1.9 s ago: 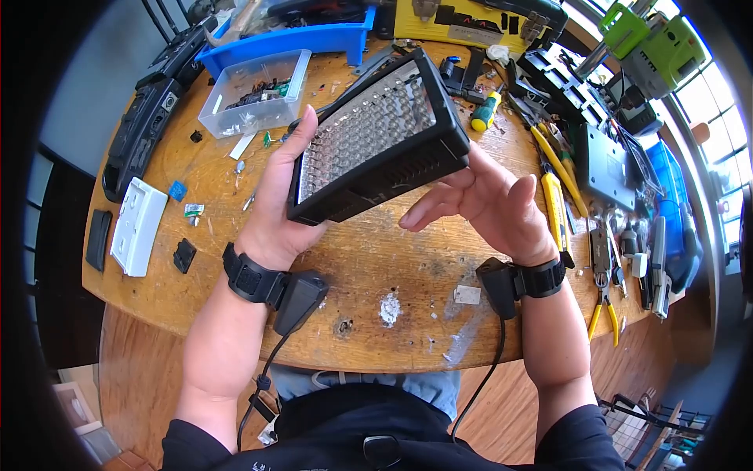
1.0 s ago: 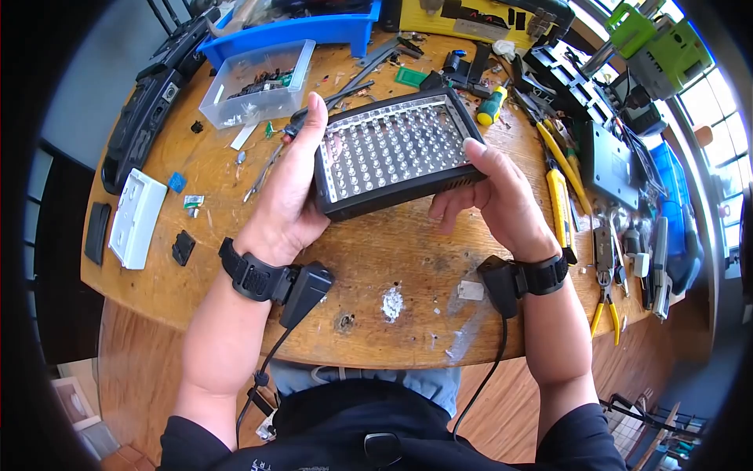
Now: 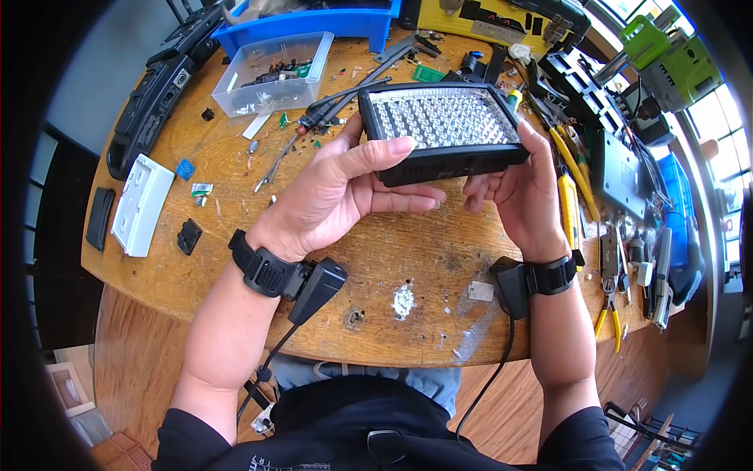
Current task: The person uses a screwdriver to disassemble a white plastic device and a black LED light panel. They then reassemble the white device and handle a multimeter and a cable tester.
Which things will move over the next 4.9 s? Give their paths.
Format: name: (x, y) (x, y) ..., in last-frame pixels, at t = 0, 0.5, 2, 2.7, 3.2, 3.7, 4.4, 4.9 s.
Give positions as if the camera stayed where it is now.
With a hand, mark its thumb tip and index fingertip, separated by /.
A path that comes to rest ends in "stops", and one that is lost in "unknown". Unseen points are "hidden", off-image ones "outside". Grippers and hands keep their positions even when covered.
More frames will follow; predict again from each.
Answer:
black LED light panel: (442, 132) (442, 128) (453, 140) (448, 162) (454, 181) (458, 163) (440, 139) (446, 134)
left hand: (404, 138)/(409, 119) (400, 138)/(408, 114) (364, 105)/(401, 89) (361, 95)/(409, 102) (382, 128)/(420, 114) (437, 168)/(408, 101) (403, 119)/(404, 100) (428, 159)/(403, 87)
right hand: (527, 124)/(474, 151) (528, 125)/(473, 151) (564, 140)/(509, 112) (571, 143)/(482, 115) (539, 129)/(487, 131) (542, 127)/(495, 124) (543, 127)/(480, 116) (540, 125)/(487, 117)

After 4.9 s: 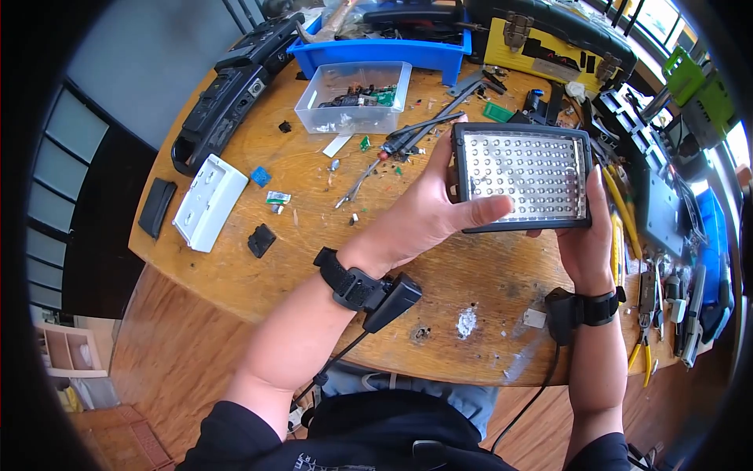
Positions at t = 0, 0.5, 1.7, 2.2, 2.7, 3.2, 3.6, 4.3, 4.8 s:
black LED light panel: (521, 177) (518, 175) (523, 180) (527, 185) (531, 199) (515, 182) (520, 171) (516, 172) (535, 162)
left hand: (517, 203)/(487, 131) (519, 221)/(487, 126) (519, 221)/(481, 122) (505, 184)/(479, 139) (505, 215)/(499, 159) (478, 168)/(450, 83) (463, 204)/(439, 104) (453, 211)/(437, 108) (440, 196)/(456, 149)

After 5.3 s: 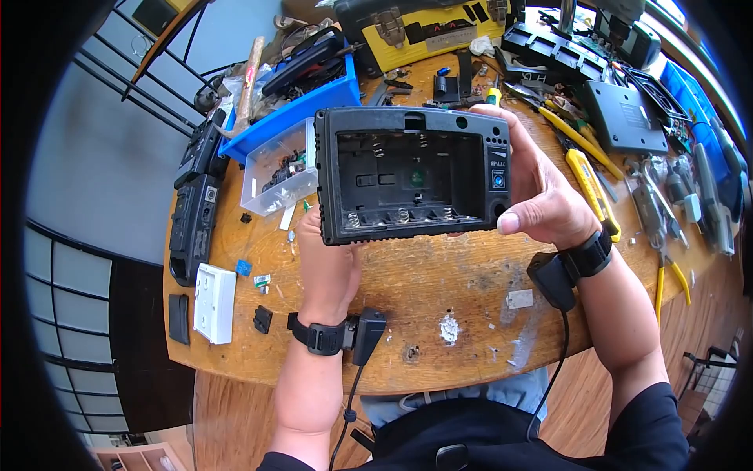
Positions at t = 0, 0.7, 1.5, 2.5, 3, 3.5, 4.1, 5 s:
black LED light panel: (412, 174) (407, 204) (405, 205) (412, 197) (410, 195) (397, 176) (411, 203) (394, 186)
left hand: (365, 219)/(359, 206) (335, 220)/(345, 198) (358, 212)/(363, 212) (344, 201)/(361, 196) (322, 196)/(344, 178) (367, 204)/(349, 164) (389, 225)/(330, 183) (381, 225)/(322, 172)

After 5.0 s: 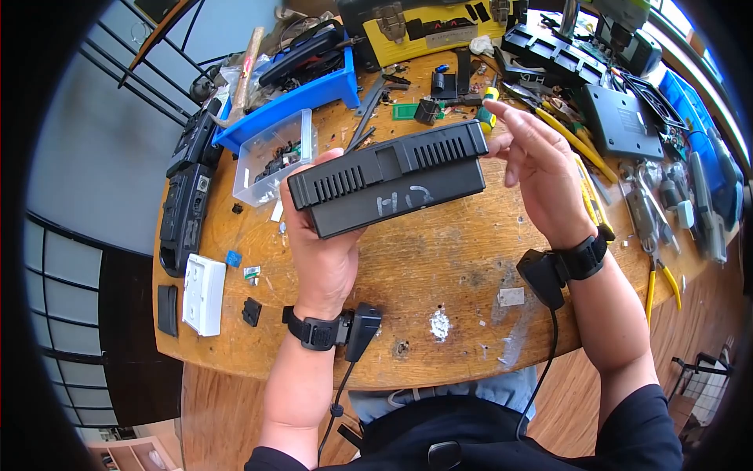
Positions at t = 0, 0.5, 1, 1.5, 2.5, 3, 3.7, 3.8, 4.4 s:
black LED light panel: (389, 179) (370, 160) (356, 154) (425, 200) (306, 130) (189, 195) (202, 202) (203, 202) (222, 204)
left hand: (375, 218)/(317, 163) (356, 203)/(319, 164) (339, 196)/(317, 161) (387, 215)/(316, 139) (261, 174)/(298, 154) (171, 213)/(184, 209) (195, 218)/(186, 217) (197, 217)/(192, 215) (199, 219)/(217, 222)
right hand: (521, 118)/(490, 112) (507, 131)/(483, 110) (508, 143)/(474, 135) (491, 142)/(453, 156) (491, 152)/(474, 127) (509, 159)/(486, 135) (504, 147)/(486, 138) (503, 147)/(486, 140) (501, 142)/(486, 142)

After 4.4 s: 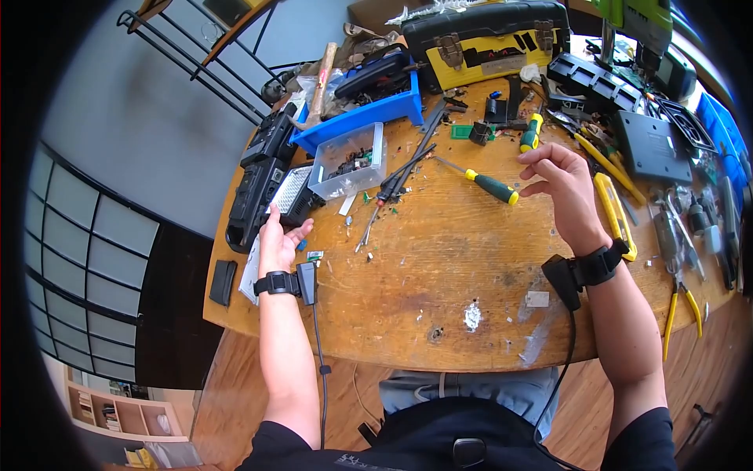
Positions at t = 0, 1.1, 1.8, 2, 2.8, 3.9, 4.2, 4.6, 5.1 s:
white plastic device housing with green circuit board: (249, 273) (270, 270) (418, 173) (468, 176) (484, 201) (512, 187) (530, 187) (547, 184) (554, 184)
white plastic back cover: hidden (255, 265) hidden hidden (443, 195) (471, 164) (433, 142) (436, 145) (431, 150)
left hand: (273, 203)/(288, 209) (275, 288)/(245, 252) (351, 166)/(453, 153) (395, 160)/(490, 158) (423, 212)/(476, 200) (441, 214)/(444, 160) (381, 175)/(443, 160) (378, 172)/(450, 161) (385, 178)/(451, 165)
right hand: (535, 161)/(522, 160) (532, 165)/(519, 165) (529, 152)/(504, 156) (540, 141)/(503, 152) (498, 183)/(500, 143) (531, 159)/(519, 121) (566, 131)/(517, 118) (594, 123)/(518, 111) (600, 123)/(521, 110)

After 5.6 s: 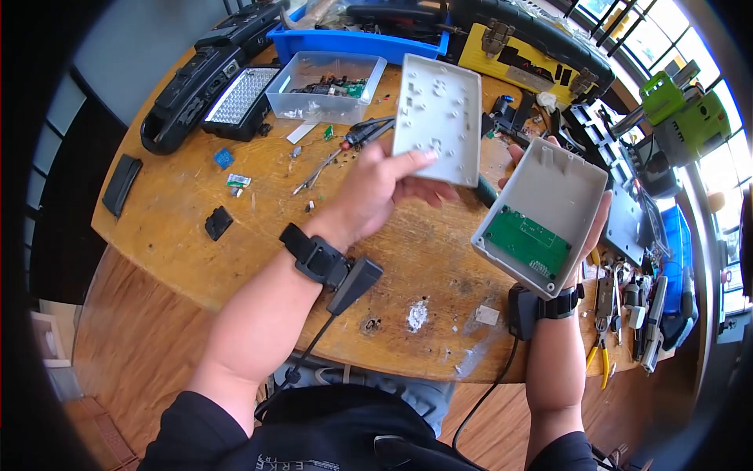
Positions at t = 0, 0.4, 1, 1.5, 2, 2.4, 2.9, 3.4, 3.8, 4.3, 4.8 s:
white plastic device housing with green circuit board: (542, 217) (537, 214) (535, 212) (531, 211) (525, 205) (523, 205) (492, 186) (506, 179) (515, 164) (523, 189) (499, 167)
white plastic back cover: (438, 120) (418, 102) (466, 139) (515, 181) (508, 187) (507, 188) (486, 180) (511, 176) (524, 193) (535, 214) (502, 166)
left hand: (432, 153)/(447, 148) (411, 136)/(411, 118) (428, 146)/(461, 132) (498, 260)/(499, 151) (491, 265)/(494, 156) (488, 271)/(495, 160) (457, 234)/(478, 131) (466, 168)/(467, 161) (483, 210)/(479, 158) (476, 249)/(494, 156) (451, 167)/(467, 146)
right hand: (611, 189)/(548, 141) (607, 188)/(548, 141) (608, 187)/(548, 142) (576, 203)/(556, 145) unknown

